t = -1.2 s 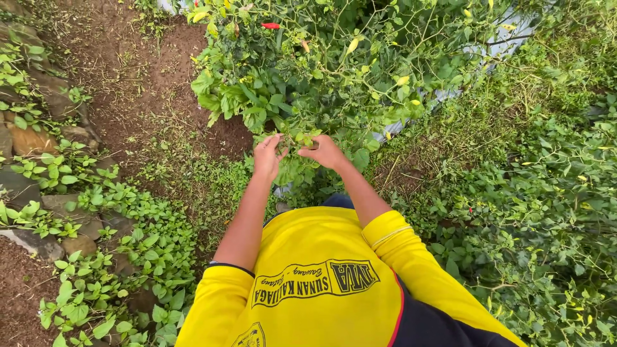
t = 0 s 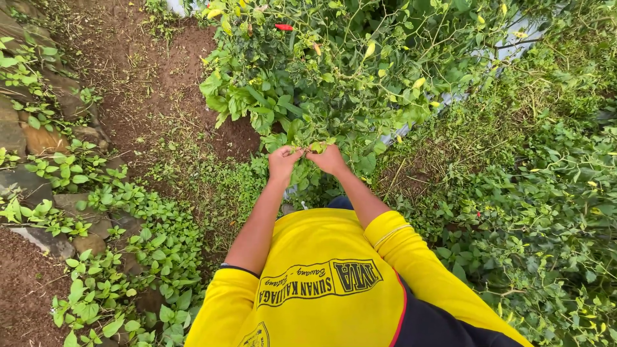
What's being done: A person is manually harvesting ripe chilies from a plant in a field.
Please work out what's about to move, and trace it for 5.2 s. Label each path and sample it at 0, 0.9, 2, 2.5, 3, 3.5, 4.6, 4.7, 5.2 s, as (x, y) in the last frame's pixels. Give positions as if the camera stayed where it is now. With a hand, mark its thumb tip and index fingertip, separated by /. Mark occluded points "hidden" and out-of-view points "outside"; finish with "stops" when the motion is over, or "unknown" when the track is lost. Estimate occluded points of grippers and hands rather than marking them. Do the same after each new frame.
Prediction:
leafy chili plant branch: (308, 150) (311, 154) (314, 151) (309, 145) (307, 144) (306, 141) (319, 147) (323, 142) (329, 145)
left hand: (303, 152)/(299, 150) (302, 159)/(297, 160) (305, 155)/(302, 154) (303, 156)/(302, 155) (299, 152)/(298, 154) (295, 149)/(293, 151) (317, 158)/(321, 153) (326, 156)/(324, 150) (339, 157)/(329, 155)
right hand: (305, 154)/(320, 162) (307, 158)/(317, 166) (320, 134)/(323, 129) (313, 136)/(313, 127) (313, 138)/(312, 131) (316, 126)/(313, 120) (374, 155)/(365, 156) (380, 161)/(372, 161) (363, 170)/(359, 169)

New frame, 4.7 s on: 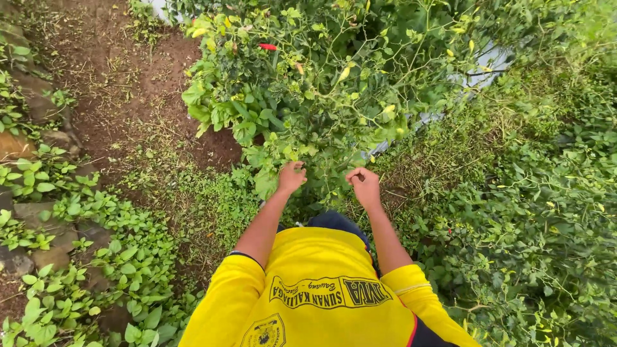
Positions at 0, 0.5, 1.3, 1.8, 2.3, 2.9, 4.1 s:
left hand: (303, 170)/(302, 164) (316, 172)/(307, 169) (296, 182)/(288, 181) (302, 179)/(293, 179) (298, 170)/(286, 171) (305, 183)/(311, 181) (271, 182)/(275, 181)
right hand: (355, 177)/(347, 178) (340, 185)/(336, 184) (310, 167)/(312, 171) (313, 166)/(311, 166) (322, 182)/(319, 180) (330, 171)/(325, 172) (317, 164)/(322, 160)

